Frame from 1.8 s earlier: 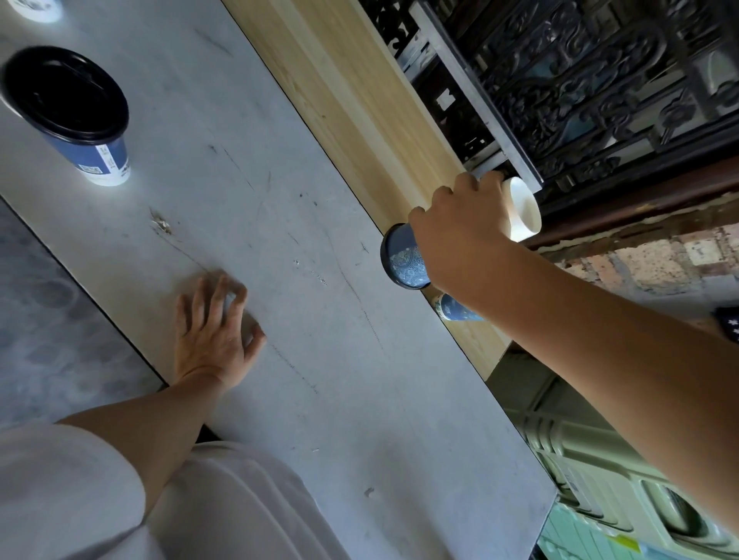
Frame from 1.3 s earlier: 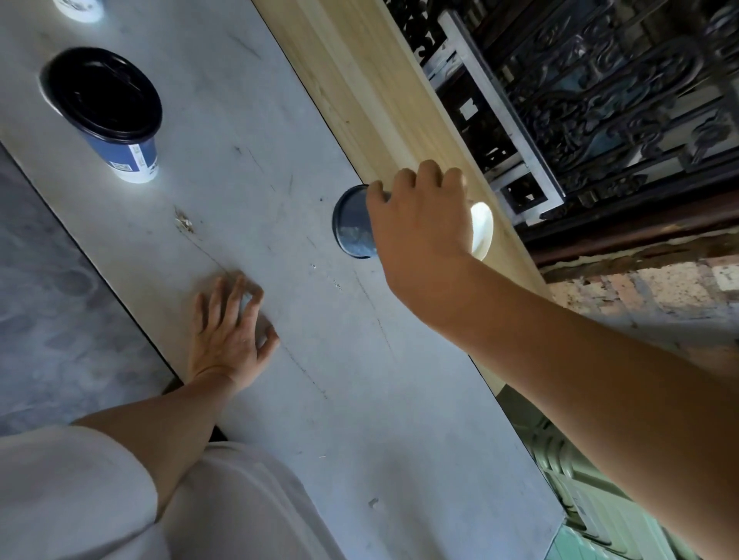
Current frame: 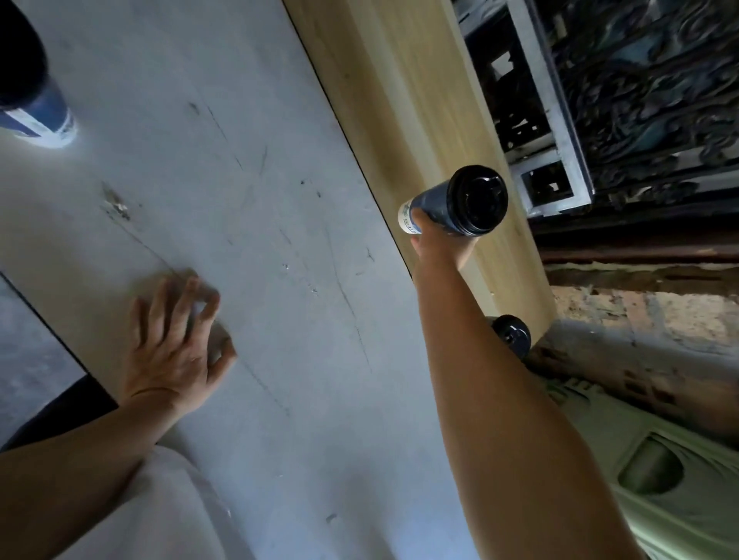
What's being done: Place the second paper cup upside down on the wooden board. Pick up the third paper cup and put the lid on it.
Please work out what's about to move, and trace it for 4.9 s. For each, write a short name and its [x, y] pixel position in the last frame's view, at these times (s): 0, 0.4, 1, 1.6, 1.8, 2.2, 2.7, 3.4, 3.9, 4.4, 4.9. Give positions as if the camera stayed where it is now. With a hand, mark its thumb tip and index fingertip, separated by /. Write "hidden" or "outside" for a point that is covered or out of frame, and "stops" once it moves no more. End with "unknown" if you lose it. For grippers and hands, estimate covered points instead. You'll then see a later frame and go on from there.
blue paper cup with black lid: [450, 206] [441, 209] [436, 219] stops
blue paper cup: [32, 106] [32, 106] [32, 106] [32, 106] [32, 106] [32, 106] [32, 106] [6, 90] [54, 99] [108, 143] [93, 135]
black plastic cup lid: [12, 52] [12, 52] [12, 52] [12, 52] [12, 52] [12, 52] [12, 52] [12, 52] [30, 73] [106, 90] [96, 124]
left hand: [227, 342]/[208, 296] [226, 341]/[206, 298] [227, 341]/[205, 296] [206, 352]/[215, 299] [143, 374]/[178, 323] [92, 351]/[138, 318] outside outside/[18, 20] outside/[78, 67] [57, 168]/[99, 96] [48, 159]/[71, 113]
right hand: [410, 203]/[452, 201] [399, 209]/[439, 209] [396, 242]/[428, 249] [247, 428]/[283, 379] [256, 420]/[285, 381] [235, 406]/[272, 383] [49, 277]/[116, 266] [117, 234]/[143, 238] outside [9, 86]/outside [11, 143]/[71, 39]

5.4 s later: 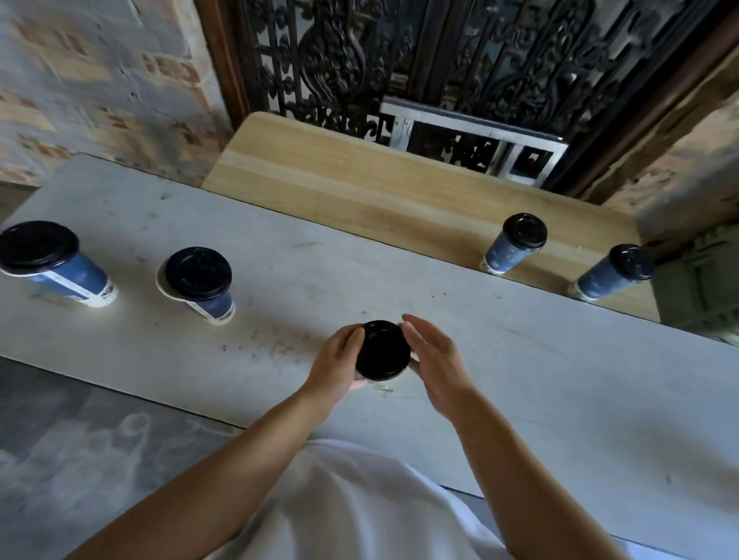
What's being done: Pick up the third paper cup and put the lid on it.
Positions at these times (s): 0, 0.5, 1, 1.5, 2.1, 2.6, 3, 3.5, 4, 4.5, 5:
left hand: [363, 327]/[374, 330] [359, 322]/[377, 329] [356, 319]/[378, 323] [351, 334]/[365, 338] [359, 322]/[375, 330] [359, 325]/[367, 336] [364, 320]/[375, 329] [366, 321]/[371, 337] [369, 318]/[390, 316] [372, 315]/[372, 328] [369, 324]/[387, 319]
right hand: [395, 329]/[395, 318] [408, 331]/[388, 331] [410, 331]/[391, 330] [412, 346]/[394, 335] [417, 333]/[392, 337] [418, 345]/[398, 338] [423, 339]/[401, 338] [423, 339]/[404, 331] [422, 331]/[405, 328] [421, 331]/[404, 330] [419, 334]/[404, 335]

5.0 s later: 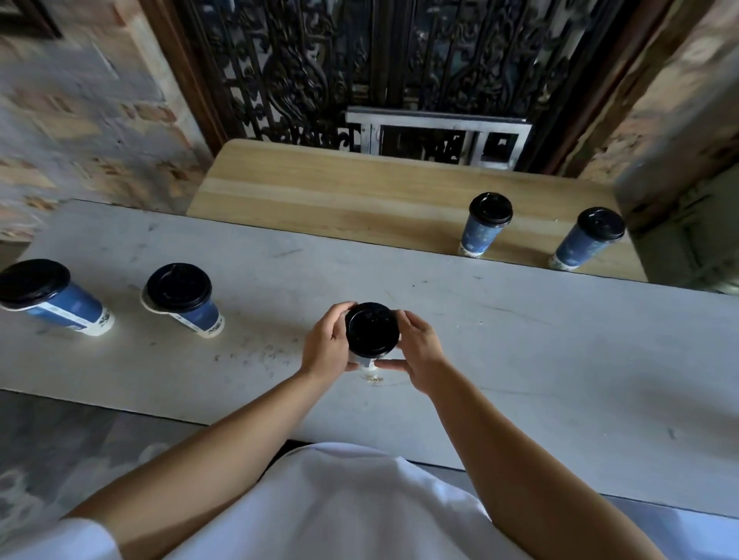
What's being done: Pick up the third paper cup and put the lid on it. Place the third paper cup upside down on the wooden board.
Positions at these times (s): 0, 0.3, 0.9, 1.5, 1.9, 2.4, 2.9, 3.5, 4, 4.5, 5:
blue paper cup: [369, 344] [365, 343] [373, 339] [343, 315] [326, 301] [369, 306] [362, 209] [358, 183] [356, 205] [367, 193] [373, 190]
black plastic cup lid: [372, 329] [369, 329] [382, 329] [354, 300] [329, 284] [342, 290] [351, 253] [350, 226] [347, 242] [359, 232] [364, 228]
left hand: [341, 311]/[358, 305] [333, 314]/[348, 314] [311, 360]/[287, 339] [308, 362]/[282, 341] [304, 358]/[279, 337] [310, 366]/[277, 358] stops
right hand: [393, 315]/[378, 319] [380, 306]/[379, 306] [360, 381]/[385, 325] [332, 343]/[335, 324] [316, 328]/[320, 315] [378, 332]/[379, 301] [376, 200]/[338, 195] [366, 186]/[335, 172] [366, 198]/[341, 194] [375, 187]/[348, 185] [382, 183]/[354, 181]

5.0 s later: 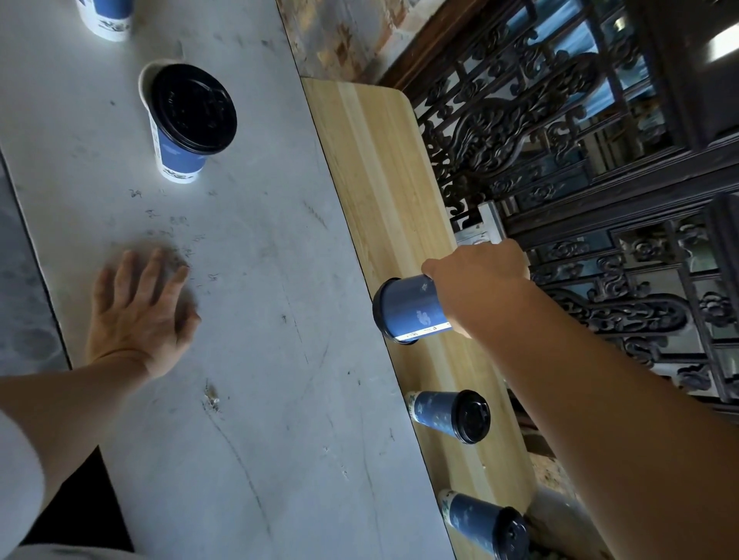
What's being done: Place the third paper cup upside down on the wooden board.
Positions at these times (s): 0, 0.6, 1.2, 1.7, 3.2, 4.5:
blue paper cup: [439, 300] [431, 300] [427, 296] [431, 299] [402, 291] [402, 285]
black plastic cup lid: [388, 311] [379, 309] [376, 306] [380, 309] [431, 283] [428, 280]
left hand: [194, 315]/[177, 271] [189, 316]/[176, 268] [189, 314]/[175, 268] [190, 314]/[176, 268] [190, 313]/[176, 270] [131, 329]/[167, 294]
right hand: [453, 310]/[437, 269] [442, 308]/[427, 267] [437, 300]/[425, 265] [447, 302]/[429, 265] [375, 293]/[383, 304] [243, 375]/[283, 356]

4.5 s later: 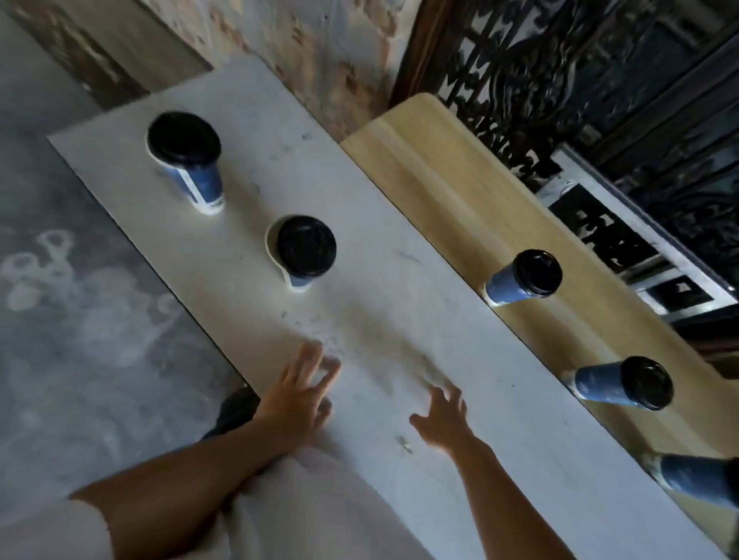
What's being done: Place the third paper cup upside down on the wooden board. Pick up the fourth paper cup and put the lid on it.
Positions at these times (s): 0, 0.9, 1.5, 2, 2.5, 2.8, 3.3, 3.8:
blue paper cup: [297, 263] [305, 249] [351, 318] [341, 316] [344, 319] stops
black plastic cup lid: [306, 246] [309, 239] [377, 293] [340, 306] [346, 311] stops
left hand: [323, 409]/[331, 371] [294, 287]/[315, 227] [341, 345]/[355, 293] [337, 349]/[357, 294] [345, 282]/[355, 295] [344, 281]/[349, 297] [348, 280]/[351, 297] [344, 277]/[359, 293]
right hand: [412, 413]/[433, 384] [281, 254]/[327, 215] [356, 311]/[392, 268] [329, 327]/[350, 277] [318, 319]/[358, 283] [378, 326]/[361, 312] [382, 327]/[361, 320] [378, 329]/[364, 322]

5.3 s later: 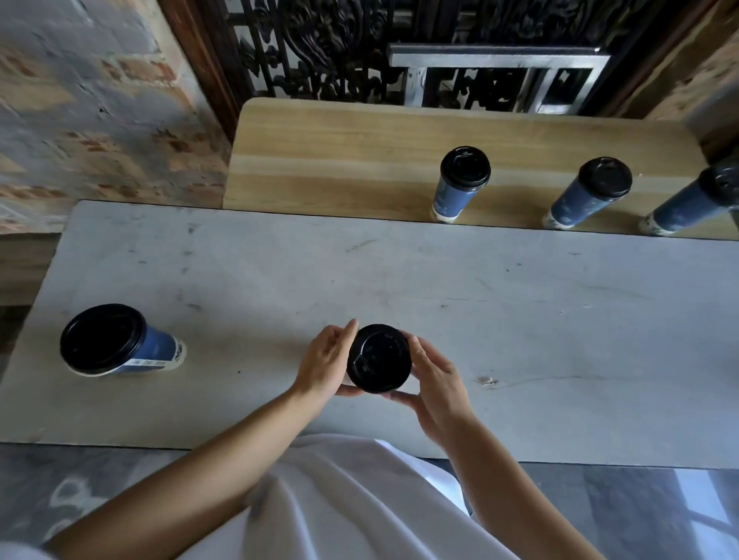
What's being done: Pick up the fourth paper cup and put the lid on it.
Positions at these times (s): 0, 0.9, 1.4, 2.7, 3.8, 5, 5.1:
blue paper cup: [376, 363] [378, 358] [379, 360] [376, 373] [379, 375] [415, 398] [431, 401]
black plastic cup lid: [379, 358] [380, 353] [381, 356] [378, 369] [378, 370] [408, 388] [416, 395]
left hand: [354, 317]/[355, 342] [345, 334]/[361, 336] [357, 322]/[368, 329] [356, 347]/[358, 348] [354, 351]/[356, 352] [377, 377]/[390, 383] [385, 384]/[407, 389]
right hand: [409, 338]/[388, 335] [414, 348]/[389, 341] [413, 337]/[390, 337] [404, 346]/[401, 361] [402, 344]/[402, 357] [435, 425]/[410, 363] [443, 437]/[422, 369]

